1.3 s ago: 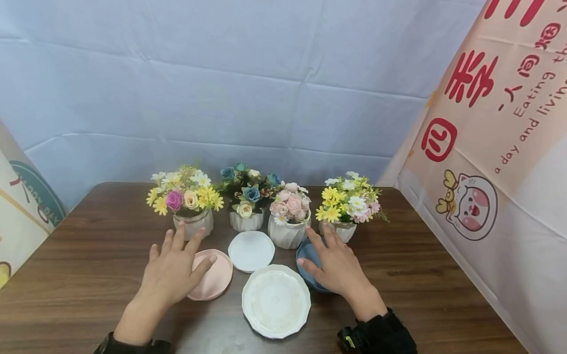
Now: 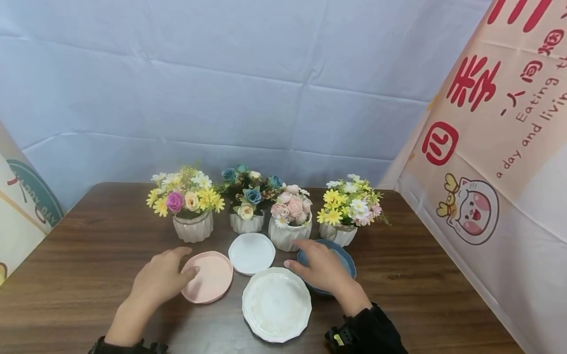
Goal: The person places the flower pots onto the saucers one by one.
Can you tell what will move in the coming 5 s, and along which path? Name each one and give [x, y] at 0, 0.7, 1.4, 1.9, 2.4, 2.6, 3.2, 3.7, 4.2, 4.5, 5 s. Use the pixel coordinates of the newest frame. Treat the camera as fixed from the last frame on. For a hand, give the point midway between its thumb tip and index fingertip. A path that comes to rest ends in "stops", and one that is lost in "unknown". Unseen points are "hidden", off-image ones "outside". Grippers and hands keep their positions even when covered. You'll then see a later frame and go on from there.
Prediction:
pink saucer: [206, 276] [206, 276] [206, 276] [206, 276] [206, 276] [206, 276] [204, 277] [202, 275] [190, 275] [177, 273] [177, 274]
left hand: [201, 259] [187, 268] [186, 272] [188, 275] [187, 275] [188, 275] [189, 275] [188, 268] [175, 267] [160, 268] [157, 274]
right hand: [295, 252] [262, 245] [237, 231] [224, 226] [213, 223] [203, 226] stops

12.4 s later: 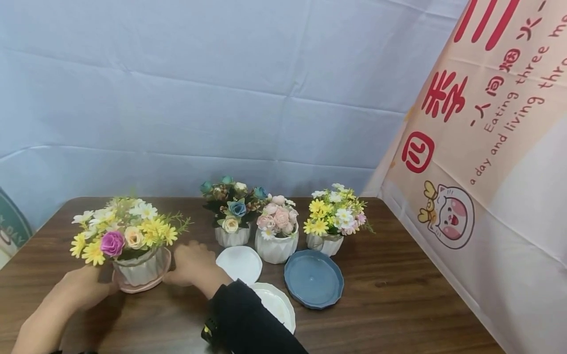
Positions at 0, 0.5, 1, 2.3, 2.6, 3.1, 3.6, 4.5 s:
small white saucer: [239, 265] [239, 265] [239, 265] [239, 265] [239, 265] [239, 265] [239, 265] [227, 271]
right hand: [178, 275] [202, 264] [217, 265] [242, 246] [246, 240] [247, 229] [246, 225] [241, 228]

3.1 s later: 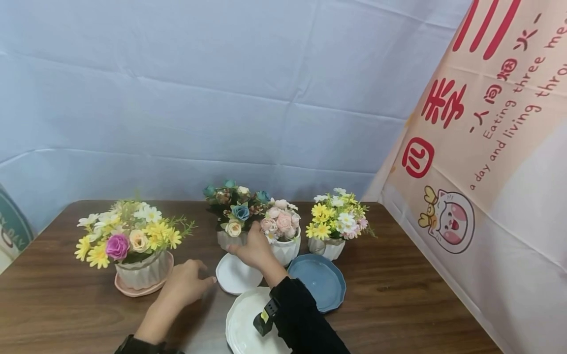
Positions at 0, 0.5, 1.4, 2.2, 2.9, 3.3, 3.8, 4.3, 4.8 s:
small white saucer: [238, 273] [238, 273] [238, 272] [232, 270] [215, 273] [204, 274] [205, 276] stops
left hand: [217, 275] [223, 275] [223, 282] [215, 274] [196, 281] [183, 280] stops
right hand: [250, 233] [248, 229] [244, 232] [242, 235] [242, 233] [245, 231] [246, 229] [241, 229] [237, 234]

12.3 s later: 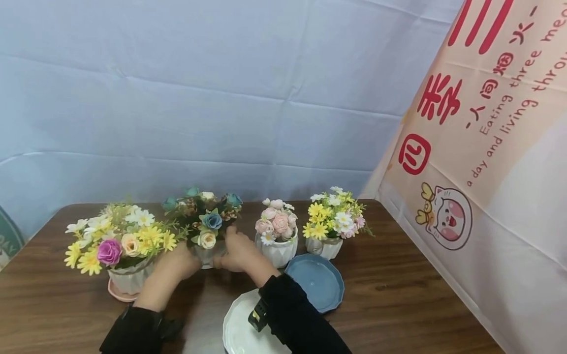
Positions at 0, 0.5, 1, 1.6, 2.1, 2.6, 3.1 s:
right hand: [229, 243] [238, 261] [250, 273] [264, 275] [281, 271] [296, 258] [298, 241]

